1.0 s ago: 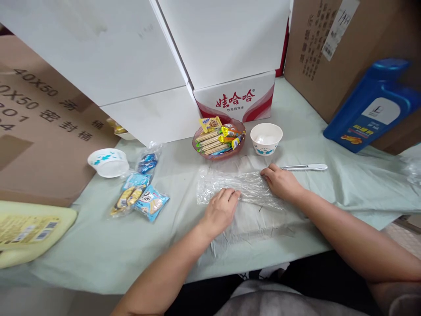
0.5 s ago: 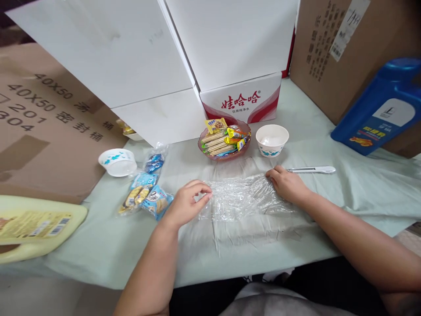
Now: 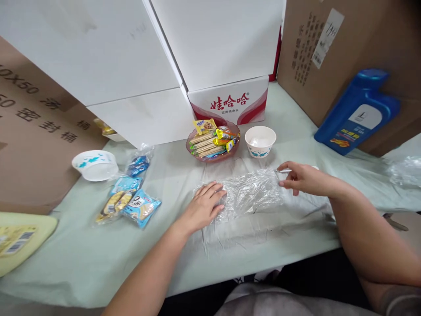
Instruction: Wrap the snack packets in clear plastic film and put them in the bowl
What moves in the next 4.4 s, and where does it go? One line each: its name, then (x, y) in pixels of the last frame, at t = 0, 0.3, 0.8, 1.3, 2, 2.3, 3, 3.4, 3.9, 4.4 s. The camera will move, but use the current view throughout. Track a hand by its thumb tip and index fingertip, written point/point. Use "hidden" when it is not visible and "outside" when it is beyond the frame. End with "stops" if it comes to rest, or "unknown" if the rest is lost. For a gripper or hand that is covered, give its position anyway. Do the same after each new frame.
clear plastic film: (245, 193) (250, 195) (237, 199) (238, 198) (239, 191) (239, 191) (241, 191) (250, 205) (244, 199) (246, 206)
left hand: (221, 204)/(226, 194) (226, 218)/(230, 193) (222, 223)/(225, 192) (207, 229)/(207, 224) (204, 191)/(203, 193) (204, 189)/(203, 190) (243, 219)/(241, 196) (252, 250)/(262, 228) (251, 245)/(258, 219) (228, 208)/(239, 206)
right hand: (277, 182)/(276, 172) (290, 206)/(284, 198) (251, 210)/(245, 183) (282, 209)/(278, 208) (274, 187)/(274, 189) (272, 181)/(273, 185) (274, 185)/(274, 185) (271, 208)/(256, 209) (245, 186)/(237, 177) (244, 196)/(237, 185)

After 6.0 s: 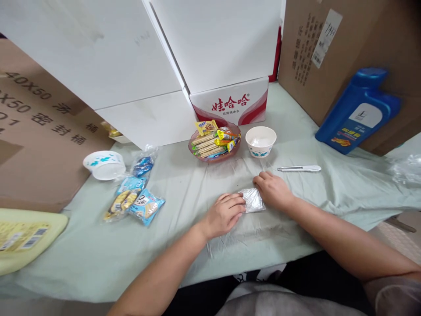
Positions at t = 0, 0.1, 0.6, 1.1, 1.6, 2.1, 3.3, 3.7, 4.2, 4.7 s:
clear plastic film: (252, 200) (253, 200) (252, 178) hidden hidden hidden hidden hidden hidden hidden
clear plastic film: (146, 207) (146, 207) (146, 207) (146, 207) (176, 202) (216, 194) (240, 204) (240, 198) (239, 202) (226, 194)
light blue snack packet: (146, 207) (146, 207) (146, 207) (146, 207) (177, 202) (217, 196) (240, 206) (240, 198) (240, 203) (237, 197)
white utility knife: (300, 169) (300, 169) (300, 169) (300, 169) (300, 169) (277, 168) (282, 178) stops
left hand: (241, 214)/(247, 212) (240, 214)/(247, 212) (230, 202)/(236, 201) (232, 203)/(237, 200) (163, 187)/(155, 181) (204, 183)/(208, 181) (233, 204)/(234, 200) (229, 205)/(232, 203) (233, 203)/(231, 198) (202, 190)/(203, 189)
right hand: (257, 185)/(255, 185) (259, 183)/(255, 182) (256, 177)/(251, 180) (246, 144)/(248, 138) (293, 162)/(293, 155) (283, 169)/(280, 167) (243, 213)/(246, 203) (249, 206)/(241, 190) (245, 210)/(236, 196) (257, 187)/(254, 190)

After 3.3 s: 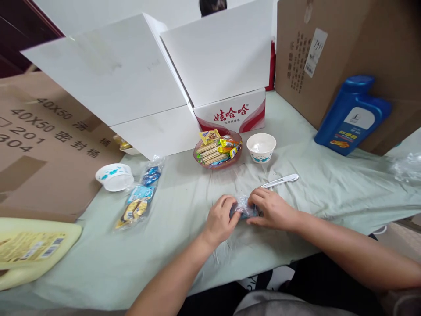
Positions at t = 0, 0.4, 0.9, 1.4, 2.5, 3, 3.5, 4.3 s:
clear plastic film: (244, 207) (244, 201) (243, 205) (231, 198) (234, 208) (246, 210) (249, 206) (239, 209)
light blue snack packet: (244, 210) (244, 202) (244, 206) (241, 201) (240, 203) (240, 196) (213, 139) (213, 139)
left hand: (238, 208)/(238, 204) (234, 209)/(236, 207) (237, 207)/(236, 203) (208, 196)/(208, 194) (244, 238)/(245, 239) (239, 220)/(243, 200) (226, 203)/(229, 203) (219, 186)/(223, 182)
right hand: (248, 217)/(250, 207) (254, 210)/(245, 195) (249, 213)/(240, 200) (260, 191)/(257, 193) (269, 198)/(260, 197) (268, 230)/(263, 210) (270, 204)/(268, 177) (264, 206)/(258, 184)

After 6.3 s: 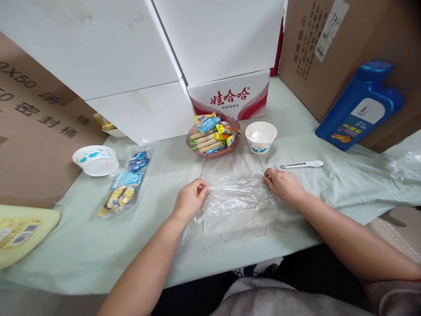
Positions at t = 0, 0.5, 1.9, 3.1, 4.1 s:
clear plastic film: (236, 197) (235, 195) (238, 186) (240, 186) (253, 197)
left hand: (208, 188)/(206, 189) (205, 187)/(206, 181) (204, 208)/(205, 211) (237, 222)/(238, 193) (251, 237)/(264, 225)
right hand: (266, 177)/(267, 178) (264, 178)/(268, 177) (275, 192)/(272, 195) (257, 208)/(253, 180) (258, 195)/(254, 197)

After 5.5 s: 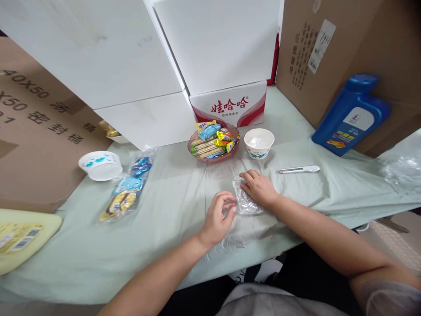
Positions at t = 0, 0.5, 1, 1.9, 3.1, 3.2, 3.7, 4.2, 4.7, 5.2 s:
clear plastic film: (246, 197) (248, 207) (243, 199) (246, 192) (242, 172) (257, 141) hidden hidden hidden hidden
left hand: (236, 209)/(238, 199) (243, 220)/(248, 216) (230, 209)/(234, 206) (239, 213)/(245, 196) (231, 205)/(234, 205) (232, 205)/(236, 206) (233, 208)/(235, 206) (134, 174)/(126, 160) (154, 156)/(140, 144) (166, 153)/(161, 153)
right hand: (242, 185)/(239, 177) (241, 197)/(234, 186) (245, 208)/(241, 209) (250, 186)/(252, 186) (250, 174)/(245, 175) (256, 147)/(252, 147) (249, 156)/(250, 155) (243, 195)/(243, 199) stops

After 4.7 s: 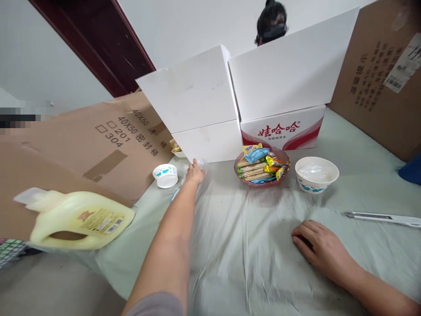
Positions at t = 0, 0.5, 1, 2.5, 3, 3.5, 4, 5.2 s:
dark blue snack packets: (192, 180) (192, 180) (248, 215) (276, 237) (283, 236) (288, 242) (286, 240) (258, 171)
clear plastic film: (196, 175) (197, 175) (245, 208) (282, 230) (276, 230) (290, 233) (280, 259) (262, 241)
white utility knife: (385, 219) (385, 219) (385, 219) (373, 225) (377, 224) stops
left hand: (203, 171)/(194, 160) (212, 169)/(208, 169) (252, 206)/(245, 207) (258, 221)/(255, 221) (270, 241)/(274, 237) (276, 244)/(277, 244) (280, 263)/(285, 263) (257, 178)/(256, 167)
right hand: (295, 235)/(294, 240) (295, 235)/(294, 240) (295, 240)/(293, 241) (345, 217)/(338, 212) (306, 258)/(295, 232) (323, 255)/(311, 242) (310, 256)/(311, 253) (287, 259)/(283, 229)

